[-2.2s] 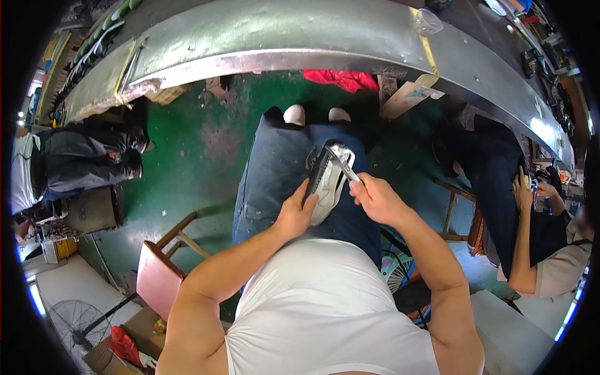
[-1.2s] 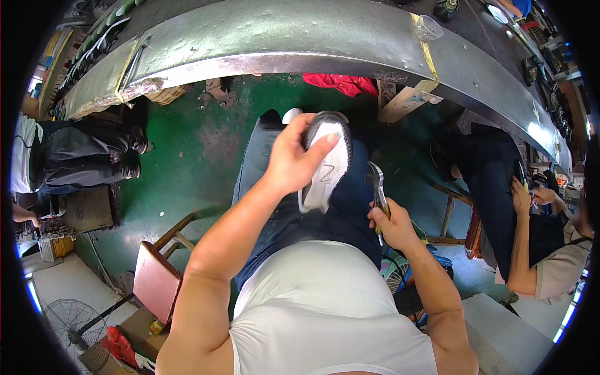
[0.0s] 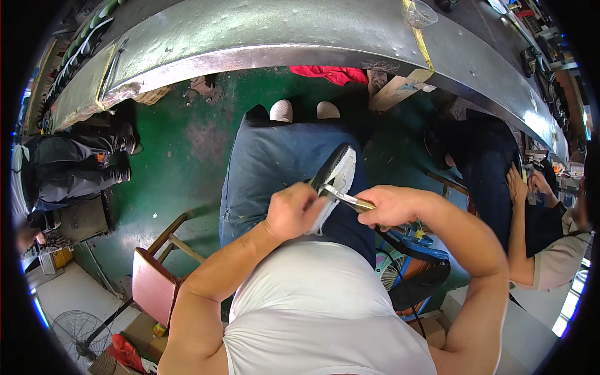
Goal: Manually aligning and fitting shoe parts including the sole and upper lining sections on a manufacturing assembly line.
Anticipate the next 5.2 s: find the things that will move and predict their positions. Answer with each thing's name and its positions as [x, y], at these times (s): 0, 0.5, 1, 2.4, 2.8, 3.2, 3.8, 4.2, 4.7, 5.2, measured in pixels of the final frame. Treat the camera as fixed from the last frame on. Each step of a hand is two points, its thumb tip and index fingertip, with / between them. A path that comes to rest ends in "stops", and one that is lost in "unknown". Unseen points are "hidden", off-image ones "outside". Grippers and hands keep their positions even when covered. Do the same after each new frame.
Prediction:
metal lasting pliers: [349, 200] [346, 195] [354, 196] [356, 178] [355, 153] [340, 153] [335, 190] [329, 199] [363, 188] [463, 75]
black and green shoe on last: [332, 184] [324, 181] [329, 179] [324, 176] [320, 175] [321, 177] [323, 181] [321, 176] [299, 67] outside
left hand: [316, 195]/[311, 193] [313, 196]/[310, 169] [324, 201]/[316, 159] [321, 182]/[327, 154] [319, 183]/[325, 157] [320, 187]/[306, 157] [320, 195]/[301, 161] [312, 208]/[302, 166] [258, 71]/[315, 75] outside/[322, 5]
right hand: [361, 220]/[366, 217] [366, 198]/[364, 191] [366, 218]/[359, 208] [366, 195]/[355, 195] [361, 158]/[349, 172] [344, 165]/[352, 179] [342, 199]/[354, 201] [339, 207]/[351, 208] [365, 198]/[361, 205] [463, 87]/[470, 86]

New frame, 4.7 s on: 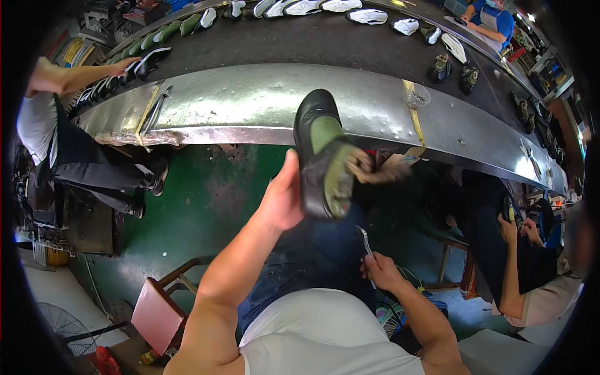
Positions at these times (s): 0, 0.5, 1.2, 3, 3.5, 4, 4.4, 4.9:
metal lasting pliers: [367, 247] [451, 144] [448, 132] hidden [452, 132] [403, 227] [347, 252] [340, 235]
black and green shoe on last: [324, 156] [331, 86] [392, 46] [414, 60] stops
black and green shoe on last: [367, 16] [367, 16] [367, 16] [259, 71] [269, 104] [287, 168] [312, 242] [316, 241]
black and green shoe on last: [341, 5] [341, 5] [341, 5] [231, 65] [215, 94] stops
left hand: [292, 150]/[332, 156] [304, 86]/[339, 93] [392, 62]/[374, 53] [237, 84]/[227, 94] [291, 92]/[271, 82] [289, 151]/[272, 111] [313, 229]/[311, 203] [316, 216]/[316, 200]
right hand: [368, 255]/[364, 262] [450, 155]/[457, 151] [453, 141]/[461, 136] unknown

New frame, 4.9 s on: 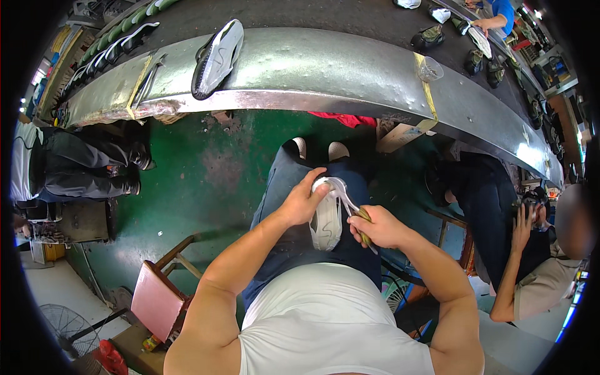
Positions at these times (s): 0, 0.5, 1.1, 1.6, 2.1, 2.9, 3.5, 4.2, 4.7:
metal lasting pliers: [352, 208] [346, 200] [351, 223] [381, 222] [356, 193] [352, 231] [339, 221] [355, 210] [349, 197]
black and green shoe on last: [325, 214] [326, 210] [328, 212] [344, 199] [334, 213] [347, 211] [328, 207] [341, 204] [341, 202]
left hand: [326, 187]/[325, 171] [325, 190]/[330, 168] [329, 196]/[317, 169] [334, 234]/[328, 194] [332, 196]/[326, 181] [332, 241]/[322, 209] [305, 205]/[309, 207] [330, 219]/[328, 196] [333, 223]/[338, 197]
right hand: [349, 221]/[347, 227] [348, 214]/[350, 210] [365, 243]/[361, 230] [373, 242]/[372, 228] [342, 209]/[350, 206] [363, 241]/[363, 228] [350, 230]/[354, 224] [363, 214]/[364, 207] [353, 208]/[363, 209]

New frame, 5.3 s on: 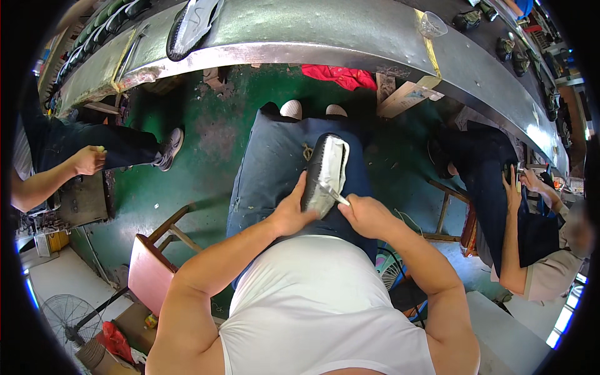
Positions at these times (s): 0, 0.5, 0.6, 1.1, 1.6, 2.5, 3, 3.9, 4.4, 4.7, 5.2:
metal lasting pliers: [337, 196] [347, 195] [363, 189] [358, 205] [340, 193] [336, 187] [344, 163] [336, 189] [363, 189] [361, 191] [358, 188]
black and green shoe on last: [325, 174] [326, 170] [322, 162] [327, 181] [328, 185] [327, 178] [331, 178] [327, 179] [332, 92] [338, 66] [341, 34]
left hand: [318, 203]/[305, 172] [311, 210]/[301, 169] [303, 193]/[296, 160] [317, 194]/[310, 175] [311, 182]/[319, 172] [317, 185]/[313, 158] [323, 188]/[332, 167] [317, 202]/[308, 163] [292, 83]/[335, 93] [305, 54]/[353, 61] [317, 18]/[351, 32]
right hand: [340, 207]/[351, 208] [350, 212]/[355, 214] [363, 208]/[364, 212] [367, 230]/[364, 219] [355, 211]/[364, 207] [335, 204]/[337, 209] [346, 175]/[355, 183] [344, 201]/[352, 203] [363, 197]/[358, 205] stops

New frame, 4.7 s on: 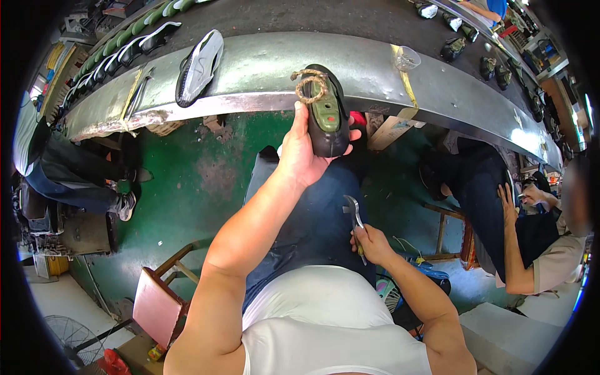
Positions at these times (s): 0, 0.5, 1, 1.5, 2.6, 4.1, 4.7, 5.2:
metal lasting pliers: [356, 221] [353, 219] [356, 221] [357, 215] [327, 219] [317, 201] [353, 234] [352, 219]
black and green shoe on last: [325, 111] [327, 81] [314, 15] stops
black and green shoe on last: [200, 67] [200, 67] [200, 67] [200, 71] [302, 220] [300, 215] [303, 223] [310, 235]
left hand: [297, 102]/[338, 105] [305, 68]/[335, 77] [313, 25]/[293, 15] [221, 50]/[204, 45] [302, 199]/[299, 176] [293, 187]/[294, 172] [309, 247]/[298, 207] [315, 258]/[307, 226]
right hand: [357, 227]/[353, 237] [356, 225]/[351, 236] [360, 225]/[352, 236] [362, 217]/[354, 231] [333, 237]/[325, 242] [319, 214]/[324, 212] [346, 256]/[346, 238] [347, 240]/[350, 233]

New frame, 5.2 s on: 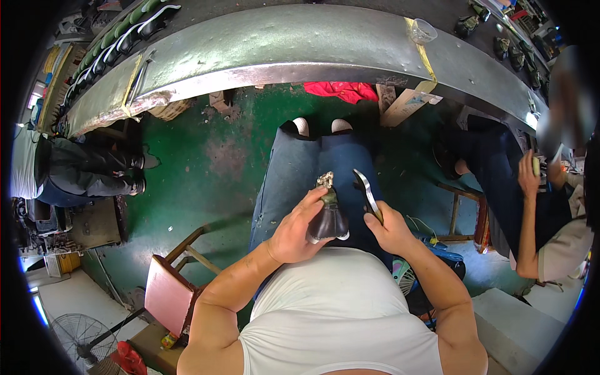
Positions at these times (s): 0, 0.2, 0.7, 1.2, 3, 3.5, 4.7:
metal lasting pliers: [369, 196] [374, 208] [357, 163] [356, 150] [364, 233] stops
black and green shoe on last: [327, 214] [325, 195] [334, 168] [338, 167] [328, 193] [335, 199] [346, 178]
left hand: [332, 238]/[325, 203] [331, 217]/[319, 182] [339, 158]/[330, 127] [337, 156]/[329, 129] [330, 213]/[312, 171] [329, 212]/[328, 178] [326, 203]/[331, 160]
right hand: [365, 218]/[368, 210] [370, 231]/[374, 225] [363, 183]/[367, 174] [365, 161]/[370, 159] [336, 174]/[323, 171] [355, 172]/[339, 175] [372, 168]/[346, 179]

